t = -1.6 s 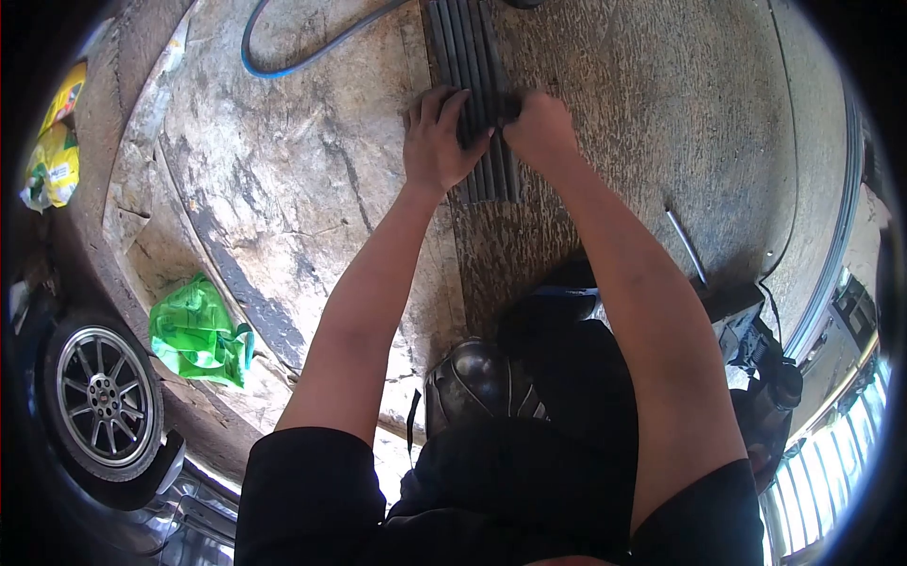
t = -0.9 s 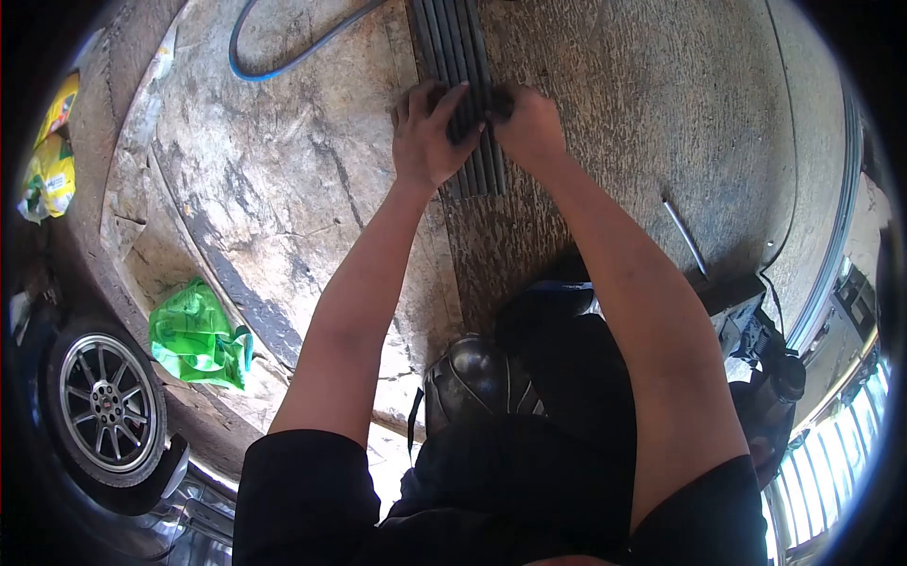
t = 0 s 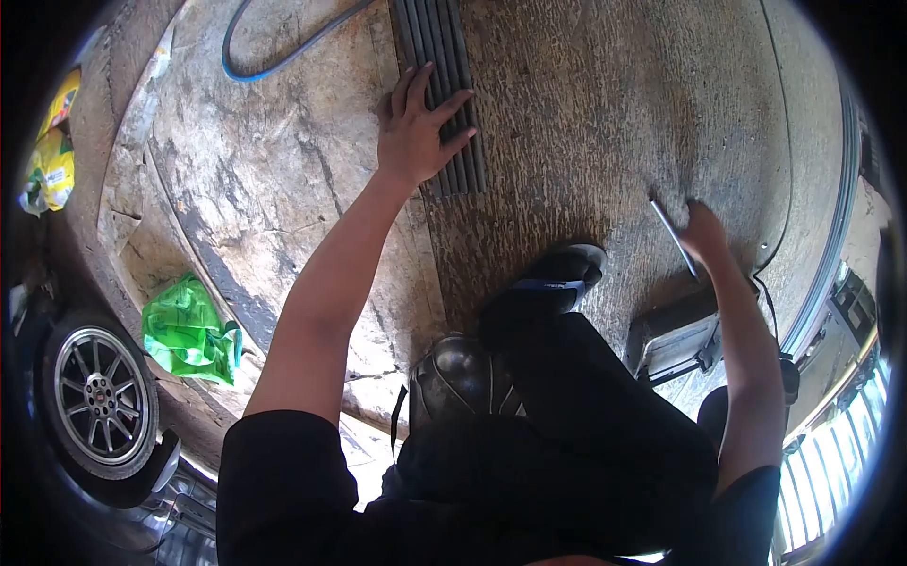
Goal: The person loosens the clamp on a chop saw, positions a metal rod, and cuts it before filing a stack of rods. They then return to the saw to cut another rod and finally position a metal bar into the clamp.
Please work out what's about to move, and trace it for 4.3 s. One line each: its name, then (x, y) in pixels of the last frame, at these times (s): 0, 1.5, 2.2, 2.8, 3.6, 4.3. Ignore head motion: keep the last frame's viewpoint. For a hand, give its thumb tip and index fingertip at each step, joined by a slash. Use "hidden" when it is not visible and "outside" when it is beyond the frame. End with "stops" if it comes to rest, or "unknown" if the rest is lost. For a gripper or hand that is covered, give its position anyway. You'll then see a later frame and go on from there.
short metal rod: (675, 236) (574, 214) (576, 209) (566, 203) (584, 217) (770, 466)
right hand: (683, 226)/(685, 203) (593, 221)/(569, 206) (585, 216)/(568, 201) (591, 215)/(571, 201) (595, 222)/(577, 207) (722, 398)/(721, 381)

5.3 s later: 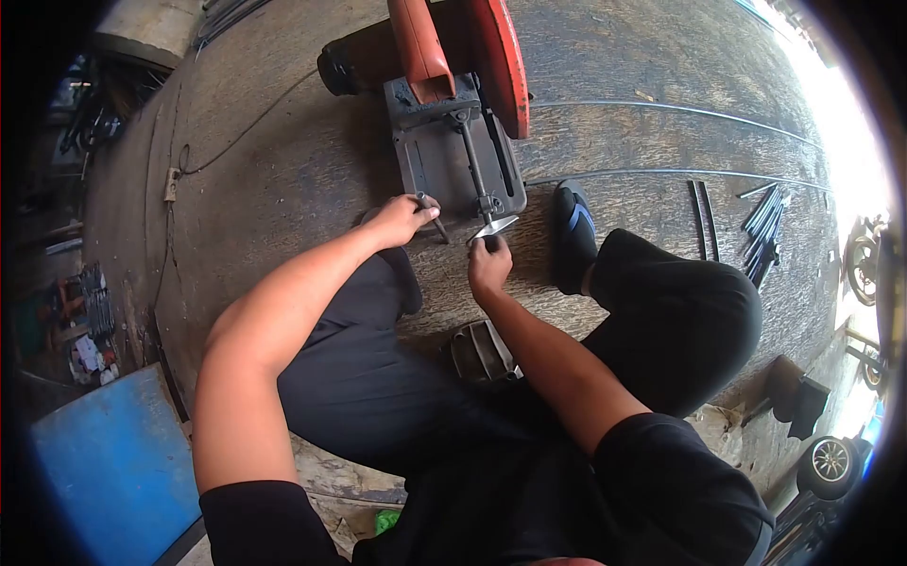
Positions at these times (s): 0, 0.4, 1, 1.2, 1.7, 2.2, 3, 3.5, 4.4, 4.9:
left hand: (437, 211)/(437, 208) (427, 216)/(427, 217) (419, 225)/(421, 217) (421, 230)/(421, 221) (423, 229)/(424, 217) (423, 230)/(422, 218) (429, 232)/(430, 220) (425, 235)/(425, 223) (425, 241)/(424, 230) (425, 241)/(426, 231)
right hand: (471, 240)/(481, 240) (432, 282)/(441, 271) (453, 269)/(461, 249) (493, 236)/(498, 228) (437, 280)/(460, 263) (442, 267)/(459, 250) (499, 215)/(497, 216) (510, 212)/(487, 217) (503, 221)/(504, 222) (486, 227)/(483, 222)

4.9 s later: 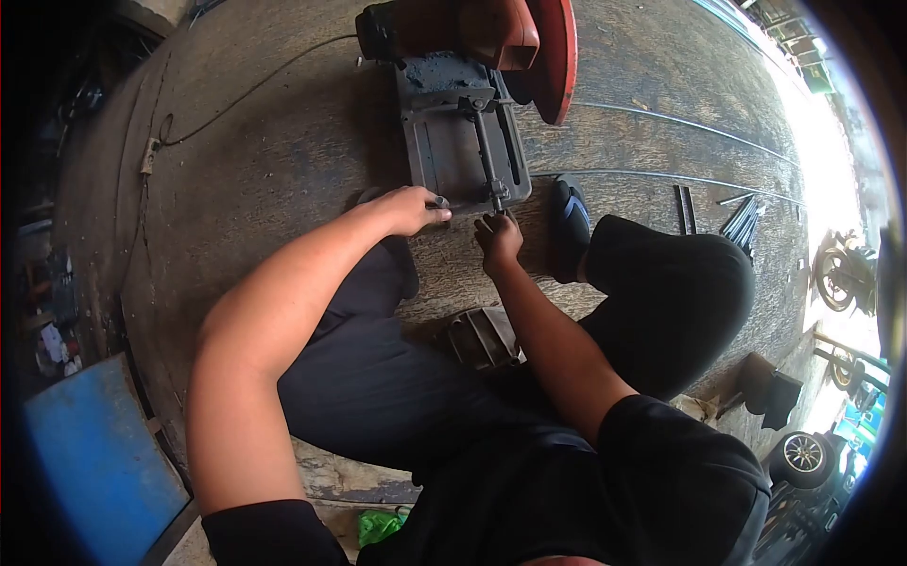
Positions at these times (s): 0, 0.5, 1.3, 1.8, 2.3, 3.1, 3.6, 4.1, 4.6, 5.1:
short metal rod: (441, 205) (441, 205) (443, 203) (445, 201) (443, 201) (446, 200) (448, 199) (448, 183) (436, 145) (399, 144)
long metal rod: (683, 122) (683, 122) (683, 122) (683, 122) (683, 122) (683, 122) (683, 122) (666, 105) stops
right hand: (497, 210)/(492, 206) (497, 192)/(493, 209) (505, 187)/(501, 200) (501, 190)/(498, 203) (496, 198)/(495, 206) (507, 206)/(529, 205) (506, 173)/(511, 174) (499, 110)/(495, 99) (543, 81)/(539, 77) (524, 81)/(524, 79)

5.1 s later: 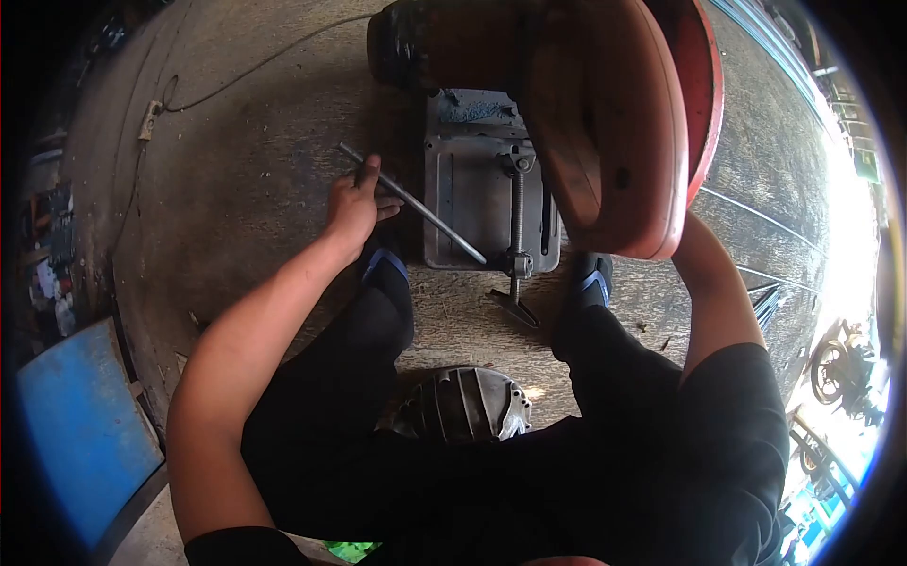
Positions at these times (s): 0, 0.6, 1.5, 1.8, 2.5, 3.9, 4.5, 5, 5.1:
short metal rod: (412, 202) (411, 183) (401, 157) (414, 150) (457, 144) (464, 146) stops
long metal rod: (744, 209) (748, 210) (781, 279) (781, 279) (721, 193) (718, 189) (727, 192) stops
red chop saw: (574, 106) (574, 106) (572, 97) (572, 67) (590, 48) stops
left hand: (376, 155)/(382, 175) (361, 146)/(369, 161) (335, 125)/(357, 140) (342, 119)/(360, 134) (385, 139)/(402, 145) (430, 139)/(424, 146) (418, 141)/(417, 146) stops
right hand: (587, 132)/(586, 126) (577, 124)/(581, 122) (690, 148)/(671, 65) (698, 81)/(678, 16) (618, 133)/(613, 121) (600, 162)/(596, 156) (611, 166)/(606, 156) (596, 168)/(598, 149) (595, 168)/(597, 150)

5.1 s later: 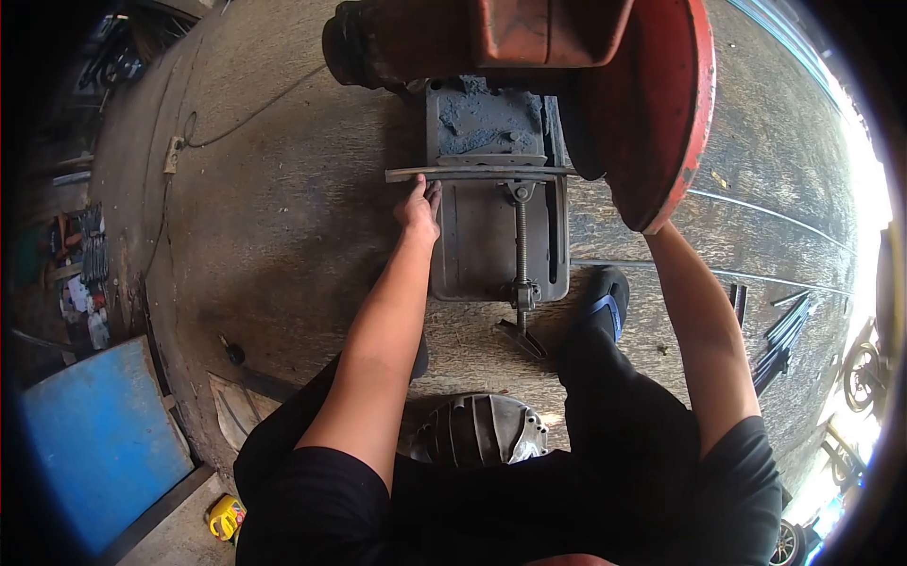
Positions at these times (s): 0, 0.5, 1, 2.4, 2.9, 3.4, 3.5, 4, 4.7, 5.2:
long metal rod: (740, 202) (740, 202) (742, 204) (694, 270) stops
red chop saw: (550, 68) (550, 68) (550, 68) (548, 47) (555, 59) (549, 103) stops
right hand: (602, 188)/(603, 168) (588, 181)/(589, 162) (594, 175)/(596, 163) outside outside outside outside outside outside outside

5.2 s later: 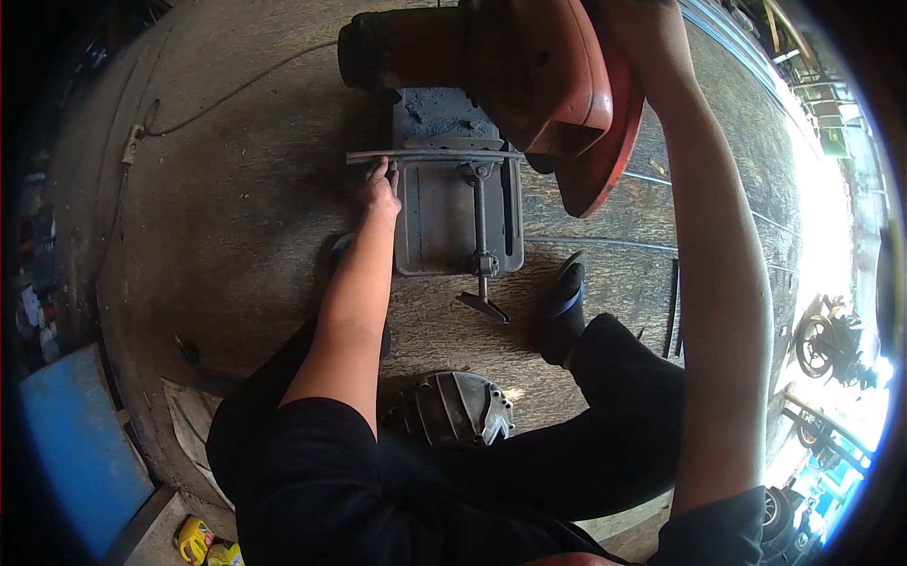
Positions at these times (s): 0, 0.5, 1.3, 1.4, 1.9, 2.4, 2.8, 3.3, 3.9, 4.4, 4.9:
red chop saw: (524, 82) (526, 81) (528, 82) (527, 82) (519, 98) (492, 166) (490, 179) (484, 187) (491, 205) (492, 193) (508, 188)
left hand: (386, 158)/(379, 159) (386, 159)/(380, 159) (386, 158)/(380, 158) (386, 158)/(380, 159) (386, 159)/(381, 158) (384, 160)/(381, 161) (389, 163)/(387, 159) (398, 183)/(387, 172) (407, 182)/(397, 153) (384, 160)/(391, 154) (394, 166)/(398, 156)
right hand: outside outside outside outside (599, 16)/outside (574, 149)/(595, 111) (567, 169)/(600, 130) (557, 187)/(593, 152) stops

